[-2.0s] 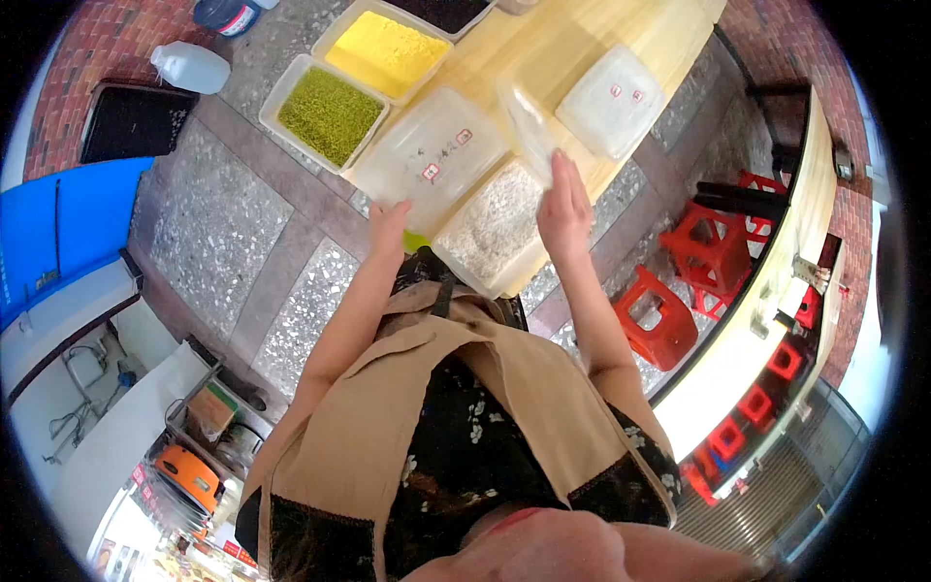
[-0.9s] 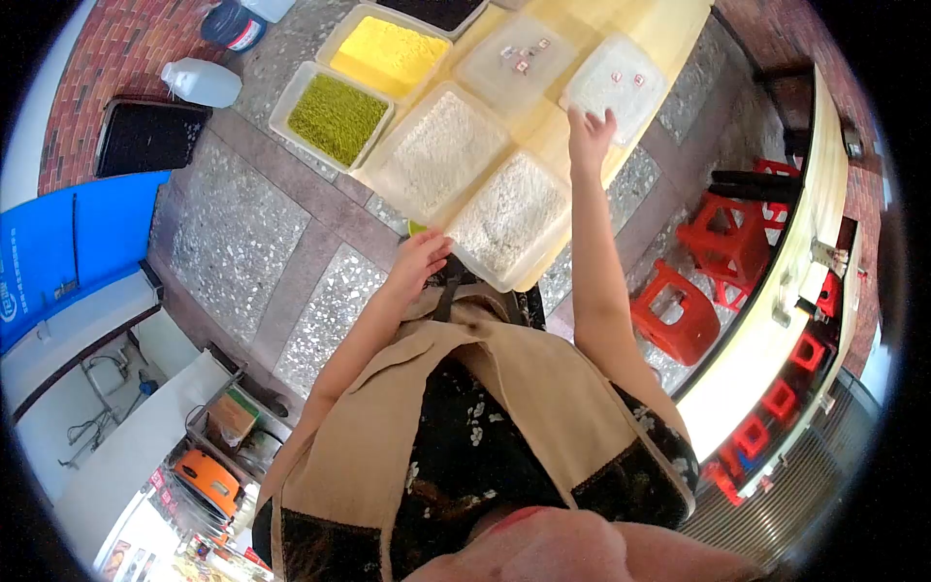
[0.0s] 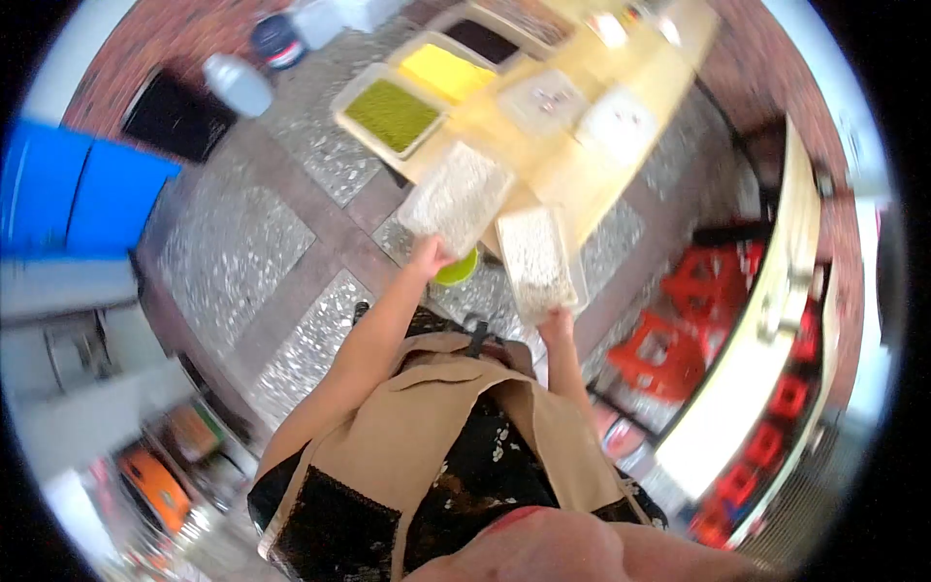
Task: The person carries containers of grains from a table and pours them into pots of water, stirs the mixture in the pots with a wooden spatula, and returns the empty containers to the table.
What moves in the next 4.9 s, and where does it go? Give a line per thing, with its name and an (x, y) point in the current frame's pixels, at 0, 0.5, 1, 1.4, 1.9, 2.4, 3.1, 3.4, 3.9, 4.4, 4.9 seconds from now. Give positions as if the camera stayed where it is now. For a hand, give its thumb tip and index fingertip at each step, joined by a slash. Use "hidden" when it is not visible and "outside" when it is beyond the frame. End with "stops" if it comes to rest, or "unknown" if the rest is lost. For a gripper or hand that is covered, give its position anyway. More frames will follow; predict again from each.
larger clear white-rice container: (457, 198) (348, 506) outside outside outside outside (127, 546) (123, 536) (127, 533) (125, 538) (124, 542)
smaller clear white-rice container: (540, 263) (401, 474) (262, 571) (222, 579) (183, 578) (128, 531) (127, 533) stops
left hand: (439, 242)/(437, 232) (373, 499)/(369, 490) outside outside outside outside/(181, 579) (125, 544)/(125, 540) (120, 533)/(119, 528) (126, 529)/(122, 524) (129, 535)/(121, 532) (128, 538)/(120, 538)
right hand: (549, 308)/(542, 296) (472, 407)/(461, 391) (274, 551)/(264, 539) (222, 561)/(217, 552) (175, 573)/(173, 567) (125, 538)/(120, 530) (124, 527)/(120, 522) (122, 530)/(117, 527) (126, 530)/(120, 528) stops

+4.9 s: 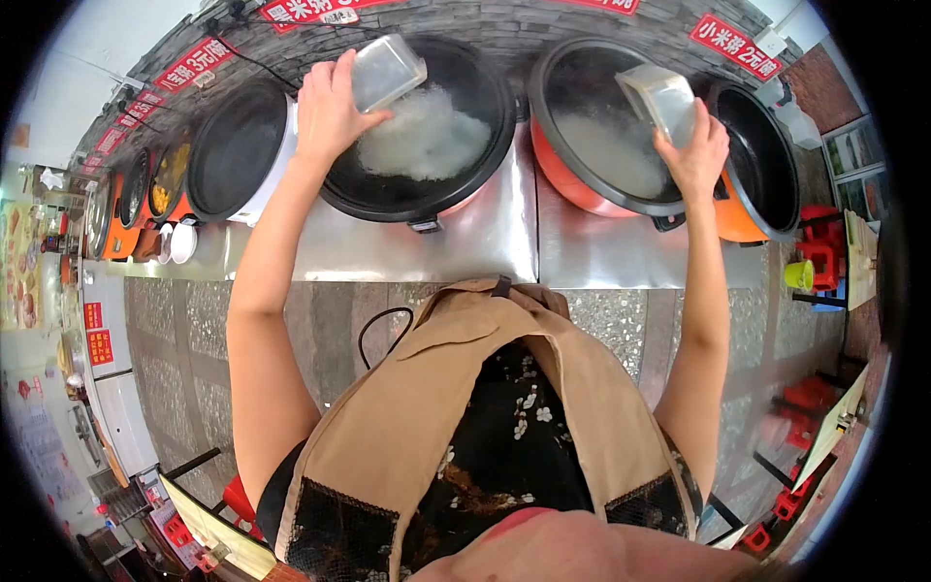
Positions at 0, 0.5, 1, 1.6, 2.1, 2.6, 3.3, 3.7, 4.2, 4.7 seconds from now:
larger clear white-rice container: (384, 76) (358, 116) (367, 142) (396, 98) (361, 115) (364, 123) (358, 106) (365, 80) (363, 94) (366, 127)
smaller clear white-rice container: (659, 103) (652, 119) (678, 134) (687, 130) (670, 127) (670, 129) (689, 126) (675, 113) (672, 123) (692, 146)
left hand: (384, 111)/(354, 52) (361, 122)/(310, 95) (307, 138)/(321, 149) (332, 138)/(344, 121) (308, 145)/(319, 143) (311, 143)/(321, 146) (324, 113)/(292, 123) (354, 117)/(305, 74) (357, 126)/(312, 90) (307, 121)/(320, 131)
right hand: (658, 137)/(690, 99) (662, 132)/(702, 118) (722, 148)/(726, 161) (742, 169)/(728, 163) (721, 164)/(697, 146) (722, 154)/(695, 144) (719, 138)/(747, 158) (684, 151)/(724, 119) (677, 154)/(718, 132) (718, 158)/(743, 169)

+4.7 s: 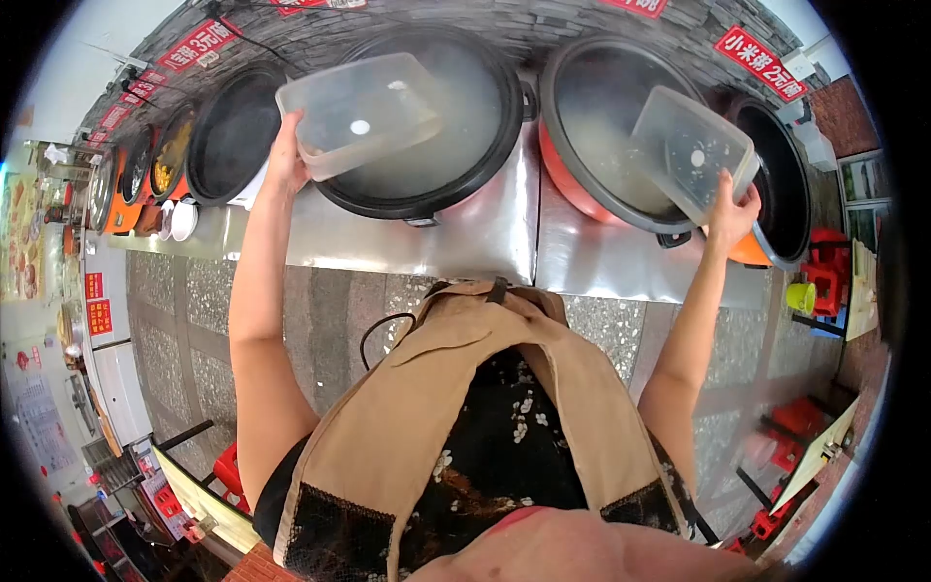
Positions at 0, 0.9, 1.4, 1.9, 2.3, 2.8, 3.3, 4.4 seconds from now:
larger clear white-rice container: (359, 115) (360, 118) (352, 127) (348, 164) (353, 172) (365, 173) (367, 170) (369, 164)
smaller clear white-rice container: (694, 154) (689, 155) (671, 142) (675, 164) (663, 126) (692, 165) (663, 157) (693, 150)
left hand: (300, 107)/(315, 117) (295, 131)/(315, 139) (339, 122)/(286, 115) (291, 196)/(296, 206) (303, 214)/(321, 230) (312, 217)/(331, 231) (312, 208)/(330, 225) (319, 205)/(336, 219)
right hand: (720, 168)/(746, 182) (730, 177)/(742, 196) (684, 162)/(725, 162) (721, 207)/(707, 205) (719, 185)/(698, 171) (738, 205)/(717, 183) (718, 189)/(687, 189) (723, 174)/(731, 182)

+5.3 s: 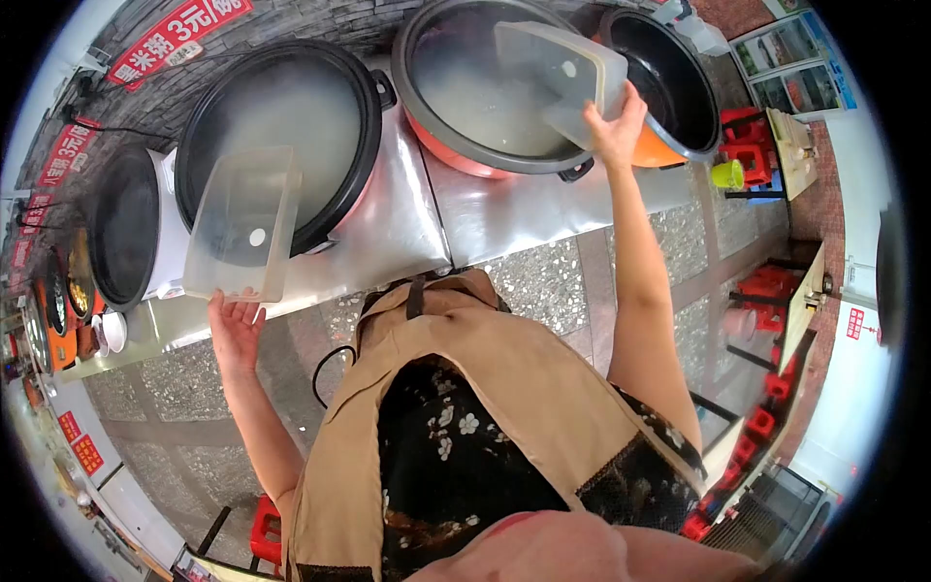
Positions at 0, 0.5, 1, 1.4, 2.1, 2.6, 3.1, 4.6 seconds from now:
larger clear white-rice container: (244, 226) (233, 247) (236, 248) (242, 242) (249, 225) (235, 239) (241, 236) (231, 150)
smaller clear white-rice container: (564, 81) (580, 60) (505, 64) (504, 120) (587, 72) (635, 226) (586, 191) (587, 197)
left hand: (215, 293)/(238, 289) (203, 319)/(227, 312) (209, 323)/(234, 317) (214, 316)/(238, 310) (223, 293)/(248, 290) (216, 309)/(238, 301) (240, 307)/(252, 292) (233, 171)/(185, 145)
right hand: (589, 103)/(629, 84) (631, 101)/(643, 98) (597, 92)/(568, 88) (593, 108)/(556, 118) (606, 119)/(655, 73) (656, 268)/(663, 271) (601, 224)/(587, 230) (547, 239)/(545, 240)

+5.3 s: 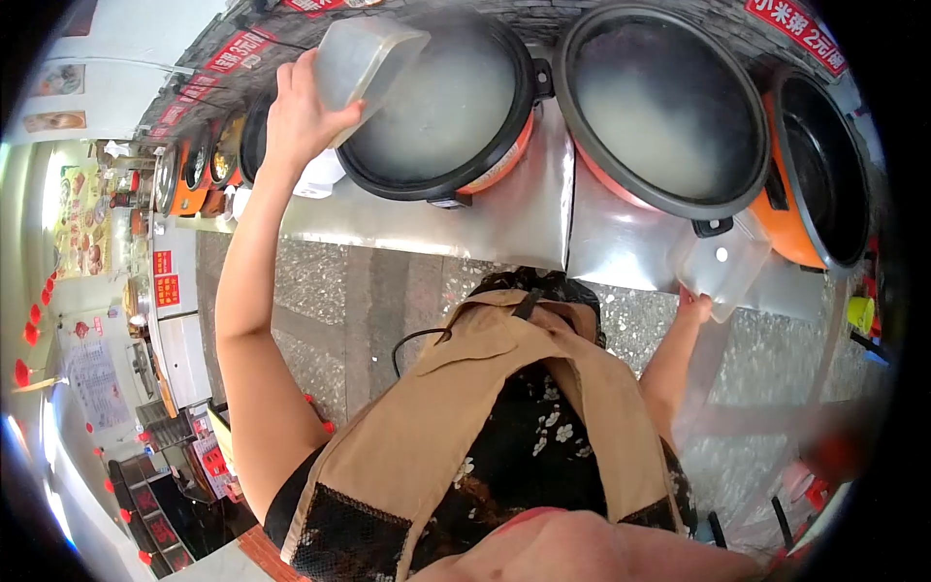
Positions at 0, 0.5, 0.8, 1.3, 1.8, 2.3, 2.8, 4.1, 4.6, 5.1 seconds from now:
larger clear white-rice container: (367, 73) (522, 57) (765, 120) (763, 485) (749, 533) (733, 549) (708, 550) hidden hidden hidden
smaller clear white-rice container: (722, 262) (758, 348) (718, 429) (640, 543) (696, 552) (704, 552) (702, 554) hidden hidden hidden
left hand: (357, 105)/(314, 51) (505, 125)/(456, 22) (755, 136)/(723, 108) (774, 473)/(759, 461) (759, 520)/(756, 515) (740, 539)/(737, 537) (718, 544)/(718, 532) (851, 370)/(854, 367) (854, 234)/(852, 226) unknown
right hand: (706, 289)/(702, 286) (746, 385)/(735, 376) (697, 456)/(686, 439) (631, 530)/(629, 521) (690, 541)/(691, 537) (704, 547)/(703, 535) (695, 556)/(687, 559) (852, 395)/(852, 385) unknown

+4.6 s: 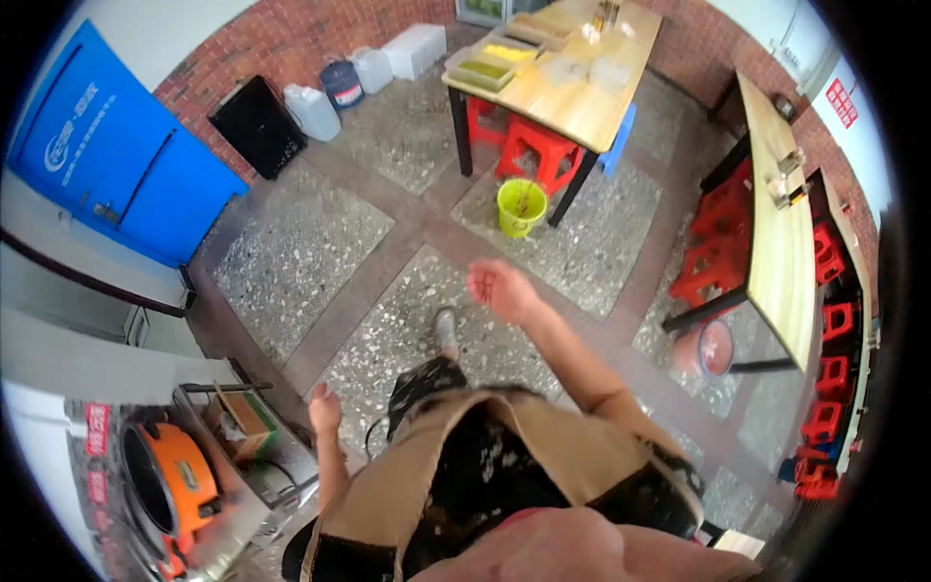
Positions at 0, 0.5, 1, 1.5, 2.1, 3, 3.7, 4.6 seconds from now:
container of green mung beans: (482, 70) (482, 70) (468, 80) (431, 69) (394, 106) (310, 516) outside (170, 570)
container of black rice: (518, 42) (518, 42) (518, 42) (499, 43) outside (503, 484) outside outside
left hand: (337, 390)/(328, 380) (425, 80)/(430, 74) (445, 13)/(449, 14) (474, 19)/(474, 25) outside (511, 466)/(507, 466) outside unknown
right hand: (489, 265)/(475, 268) (503, 92)/(501, 97) (488, 71)/(495, 78) (418, 68)/(422, 70) (361, 102)/(362, 103) (253, 499)/(268, 511) outside outside

